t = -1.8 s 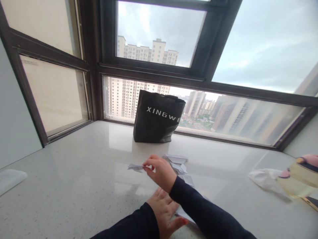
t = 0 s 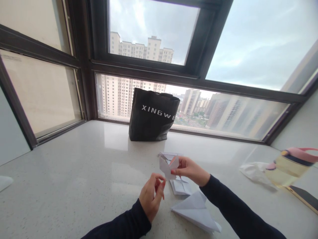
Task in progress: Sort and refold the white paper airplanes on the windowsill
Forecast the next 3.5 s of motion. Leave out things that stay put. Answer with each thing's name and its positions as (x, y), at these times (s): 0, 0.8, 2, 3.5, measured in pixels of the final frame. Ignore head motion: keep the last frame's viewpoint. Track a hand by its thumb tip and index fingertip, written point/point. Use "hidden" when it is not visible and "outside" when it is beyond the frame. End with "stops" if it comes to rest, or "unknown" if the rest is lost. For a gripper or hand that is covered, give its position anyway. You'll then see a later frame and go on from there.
white folded paper heart: (168, 167) (176, 159) (174, 163) hidden
left hand: (164, 183)/(165, 185) (153, 163)/(156, 171) (148, 165)/(150, 167) (145, 167)/(146, 171)
right hand: (171, 174)/(171, 169) (176, 163)/(177, 158) (175, 162)/(175, 160) unknown

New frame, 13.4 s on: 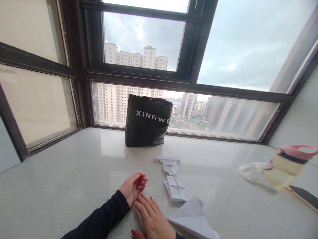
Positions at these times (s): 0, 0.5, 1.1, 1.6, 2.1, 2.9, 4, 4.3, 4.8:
large white paper airplane: (193, 218) (193, 218) (193, 218) (188, 206) (147, 172) (137, 169) hidden hidden hidden
square folded white paper: (175, 189) (175, 189) (175, 189) (172, 181) (151, 199) stops
white folded paper boat: (168, 161) (168, 161) (168, 161) (164, 162) (169, 164) (163, 169) (156, 173) hidden hidden
right hand: (130, 233)/(132, 206) (131, 235)/(132, 206) (167, 163)/(162, 159) (169, 166)/(168, 161) (161, 170)/(157, 168) (163, 170)/(166, 160) (153, 184)/(158, 161) (150, 197)/(151, 168) (167, 170)/(166, 158)

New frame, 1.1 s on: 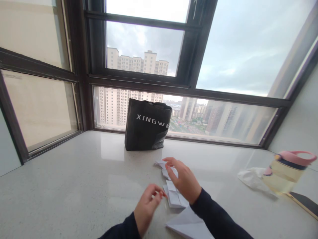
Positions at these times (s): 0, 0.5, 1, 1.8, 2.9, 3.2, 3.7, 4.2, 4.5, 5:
large white paper airplane: (189, 224) (187, 212) (146, 177) (136, 173) hidden hidden hidden hidden hidden hidden
square folded white paper: (175, 196) (171, 186) (150, 205) (150, 205) (150, 205) (150, 205) (150, 205) (149, 221) (155, 194) (170, 173)
white folded paper boat: (161, 163) (164, 166) (169, 168) (163, 174) (155, 178) hidden hidden hidden hidden hidden
left hand: (165, 198)/(166, 198) (187, 224)/(187, 196) (144, 182)/(144, 176) (137, 181)/(135, 166) unknown
right hand: (167, 167)/(162, 164) (169, 170)/(168, 165) (161, 175)/(156, 172) (163, 174)/(166, 165) (153, 189)/(158, 166) (150, 202)/(151, 173) (167, 175)/(166, 162) (148, 218)/(146, 179) (158, 191)/(151, 183) (171, 174)/(171, 162)

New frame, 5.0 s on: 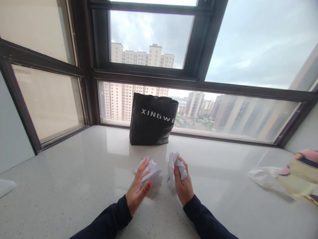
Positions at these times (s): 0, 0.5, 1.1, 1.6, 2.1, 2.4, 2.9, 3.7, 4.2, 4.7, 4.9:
large white paper airplane: hidden hidden hidden hidden (152, 184) (159, 176) (182, 161) (182, 158) (162, 166) (156, 193) (157, 197)
square folded white paper: (176, 167) (163, 175) hidden hidden hidden hidden hidden hidden hidden hidden hidden
left hand: (148, 181)/(148, 163) (147, 183)/(145, 167) (140, 175)/(147, 164) (139, 172)/(140, 161) (147, 180)/(149, 169) (147, 177)/(149, 167) (136, 170)/(140, 162) (134, 169)/(137, 162) (138, 168)/(141, 159) (139, 174)/(147, 169) (144, 179)/(149, 174)
right hand: (176, 169)/(176, 157) (154, 189)/(162, 160) (170, 169)/(168, 159) (164, 173)/(165, 161) (153, 197)/(155, 167) (160, 185)/(157, 166) (174, 166)/(174, 160) (178, 166)/(178, 159) (159, 182)/(162, 161) (151, 217)/(148, 176) (155, 226)/(149, 179)

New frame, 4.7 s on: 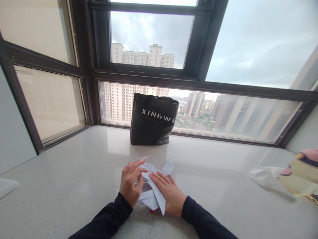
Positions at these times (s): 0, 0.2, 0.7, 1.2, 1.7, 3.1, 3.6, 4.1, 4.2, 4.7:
large white paper airplane: (157, 193) (157, 197) (158, 198) (166, 218) (165, 191) hidden (90, 183) stops
left hand: (140, 174)/(147, 169) (145, 179)/(149, 174) (143, 177)/(145, 169) (145, 178)/(149, 169) (177, 237)/(192, 237) (169, 224)/(175, 215) (153, 192)/(151, 178) (151, 195)/(154, 180) (152, 194)/(154, 180) (154, 190)/(148, 175)
right hand: (152, 217)/(149, 176) (156, 225)/(150, 179) (168, 169)/(168, 165) (154, 199)/(154, 171) (168, 172)/(170, 165) unknown

